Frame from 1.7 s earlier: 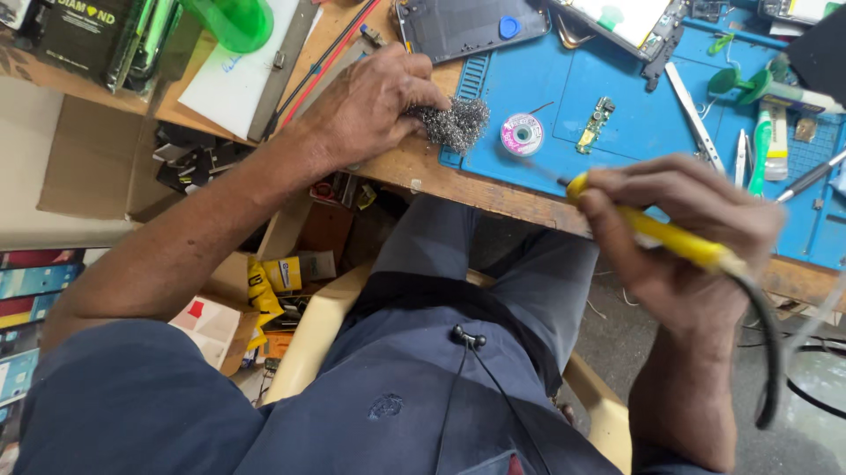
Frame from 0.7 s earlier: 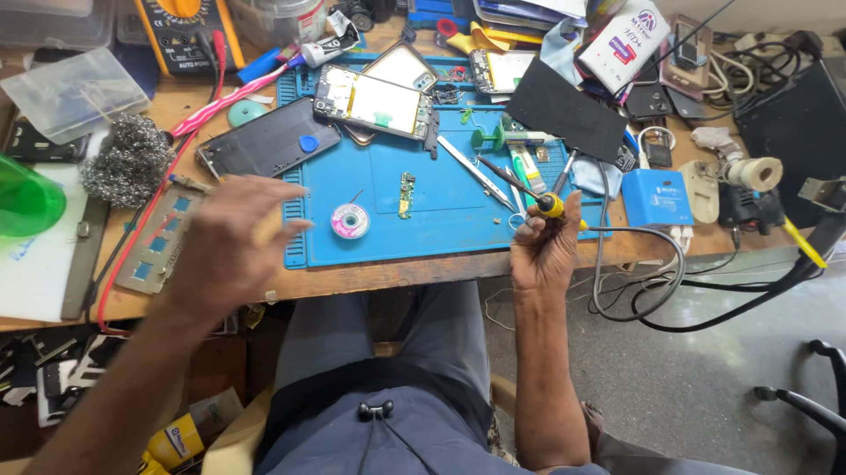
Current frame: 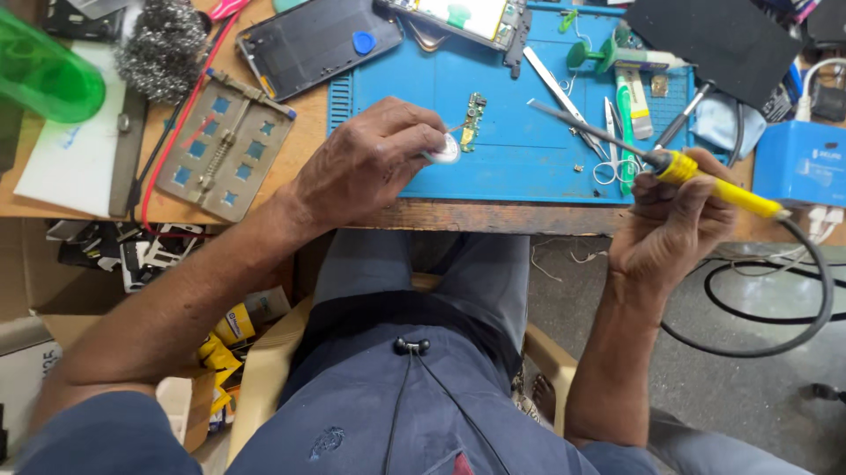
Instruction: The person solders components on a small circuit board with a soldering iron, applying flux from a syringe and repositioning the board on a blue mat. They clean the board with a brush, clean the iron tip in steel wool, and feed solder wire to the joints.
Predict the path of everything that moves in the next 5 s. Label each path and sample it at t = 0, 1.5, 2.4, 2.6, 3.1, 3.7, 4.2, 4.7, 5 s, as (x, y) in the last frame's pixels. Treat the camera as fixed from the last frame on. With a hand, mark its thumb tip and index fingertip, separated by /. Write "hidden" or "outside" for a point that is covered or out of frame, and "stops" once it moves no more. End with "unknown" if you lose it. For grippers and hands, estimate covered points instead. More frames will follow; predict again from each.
yellow soldering iron: (677, 169) (599, 146) (601, 133) (601, 132) (600, 137) (597, 134) (627, 140) (601, 142) (595, 140)
small white and pink spool: (442, 148) (457, 132) (457, 130) (457, 129) (459, 131) (454, 131) (459, 132) stops
left hand: (429, 160)/(437, 142) (447, 139)/(461, 118) (446, 136)/(460, 116) (446, 135)/(462, 113) (445, 137)/(462, 112) (434, 132)/(453, 116) (446, 133)/(457, 118) stops
right hand: (711, 182)/(701, 155) (584, 130)/(592, 121) (589, 120)/(595, 113) (586, 121)/(593, 113) (583, 125)/(593, 117) (582, 124)/(590, 117) (620, 129)/(627, 121) (589, 131)/(597, 121) (582, 129)/(590, 120)

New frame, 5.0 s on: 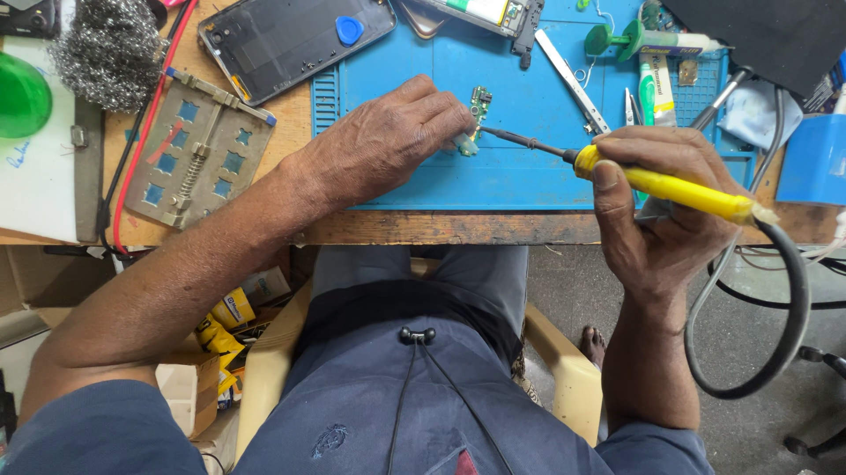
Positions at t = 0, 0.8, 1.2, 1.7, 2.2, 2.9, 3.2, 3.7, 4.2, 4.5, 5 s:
yellow soldering iron: (616, 172) (617, 156) (613, 161) (601, 169) (602, 172) (609, 177) (632, 181) (619, 184) (617, 183) (624, 167) (631, 163)
right hand: (602, 159)/(611, 148) (594, 147)/(606, 133) (590, 147)/(601, 144) (580, 155)/(592, 148) (583, 159)/(594, 144) (587, 163)/(600, 156) (606, 163)/(620, 151) (602, 169)/(614, 159) (600, 168)/(613, 159) (609, 153)/(618, 149) (612, 151)/(622, 135)

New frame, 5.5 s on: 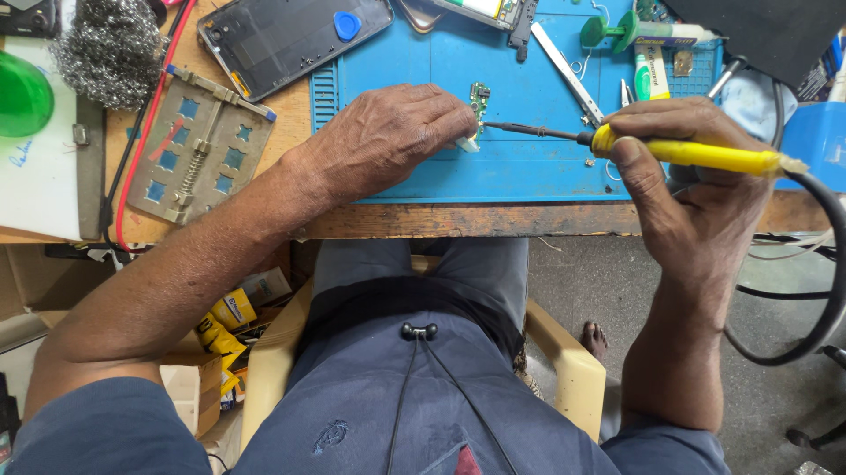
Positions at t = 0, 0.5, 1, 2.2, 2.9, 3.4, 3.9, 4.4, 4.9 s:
yellow soldering iron: (634, 146) (633, 149) (646, 148) (624, 164) (629, 143) (635, 134) (624, 148) (610, 160) (678, 158)
small white and pink spool: (467, 142) (465, 144) (458, 142) (468, 138) (465, 139) (464, 140) (462, 141) (461, 142) (452, 129)
right hand: (614, 137)/(622, 123) (612, 142)/(621, 125) (627, 147)/(640, 130) (604, 152)/(616, 141) (607, 136)/(620, 120) (613, 130)/(625, 107) (600, 140)/(612, 124) (590, 150)/(600, 140) (670, 151)/(688, 135)

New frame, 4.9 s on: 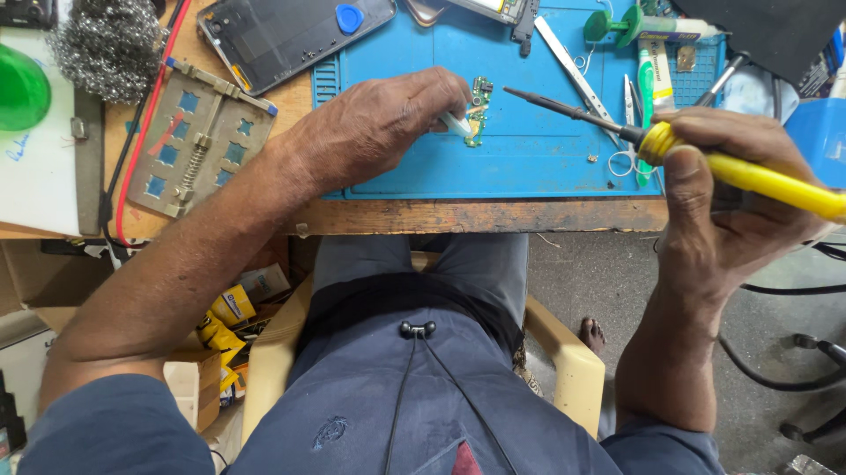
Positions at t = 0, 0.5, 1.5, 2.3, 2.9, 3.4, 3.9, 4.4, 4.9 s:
yellow soldering iron: (685, 154) (658, 157) (641, 154) (639, 138) (638, 138) (636, 140) (632, 139) (629, 146) (683, 157)
small white and pink spool: (456, 124) (470, 120) (475, 125) (470, 127) stops
left hand: (434, 121)/(458, 106) (453, 118)/(471, 105) (448, 114)/(483, 103) (449, 120)/(476, 105) (442, 114)/(473, 106) (447, 119)/(472, 107) (443, 121)/(469, 111) (433, 121)/(474, 115) (447, 126)/(470, 116)
right hand: (677, 147)/(695, 130) (645, 146)/(654, 135) (621, 140)/(632, 129) (620, 127)/(629, 111) (617, 128)/(628, 113) (609, 128)/(620, 119) (610, 127)/(620, 115) (606, 135)/(617, 130) (663, 143)/(676, 131)

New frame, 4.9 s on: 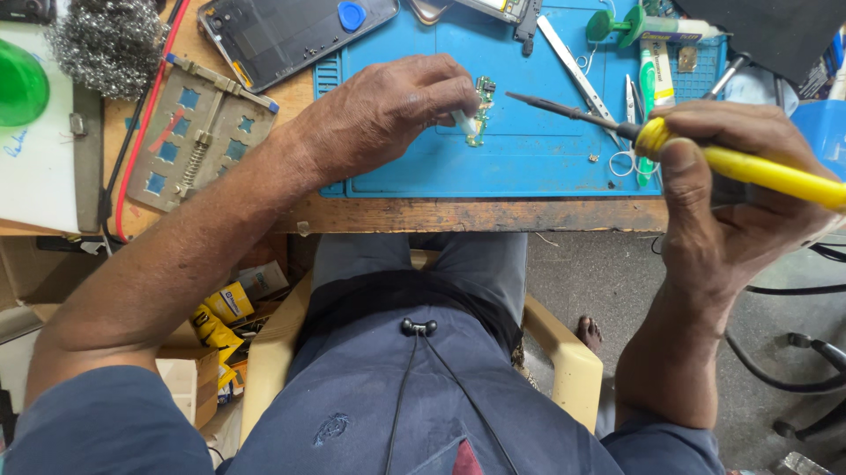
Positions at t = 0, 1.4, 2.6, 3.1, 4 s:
yellow soldering iron: (682, 149) (622, 150) (622, 155) (615, 157) (612, 156)
right hand: (662, 135)/(675, 123) (604, 136)/(611, 128) (602, 141)/(613, 127) (597, 145)/(611, 131) (593, 142)/(607, 127)

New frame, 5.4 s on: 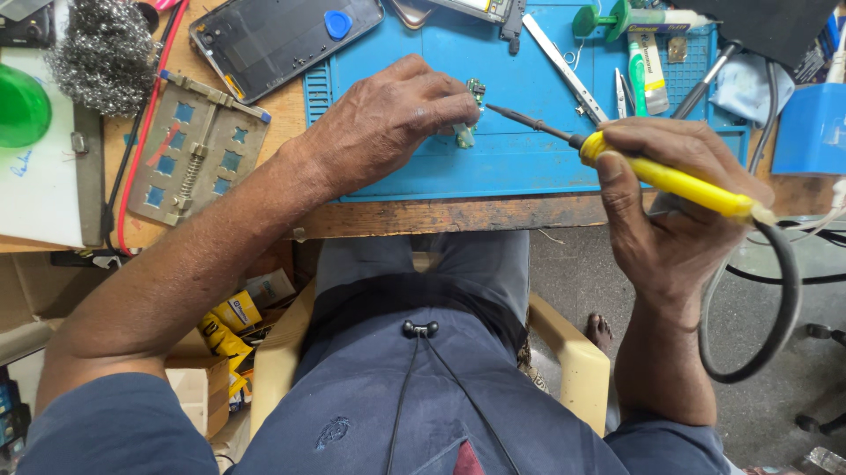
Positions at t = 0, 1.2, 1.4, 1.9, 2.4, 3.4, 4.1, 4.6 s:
yellow soldering iron: (621, 160) (630, 128) (637, 121) (643, 113) (678, 148) (612, 144) (610, 147) (621, 130)
right hand: (603, 146)/(617, 130) (617, 116)/(627, 106) (620, 107)/(631, 96) (621, 107)/(633, 90) (658, 133)/(672, 122) (592, 134)/(601, 119) (590, 139)/(601, 125) (603, 123)/(612, 108)

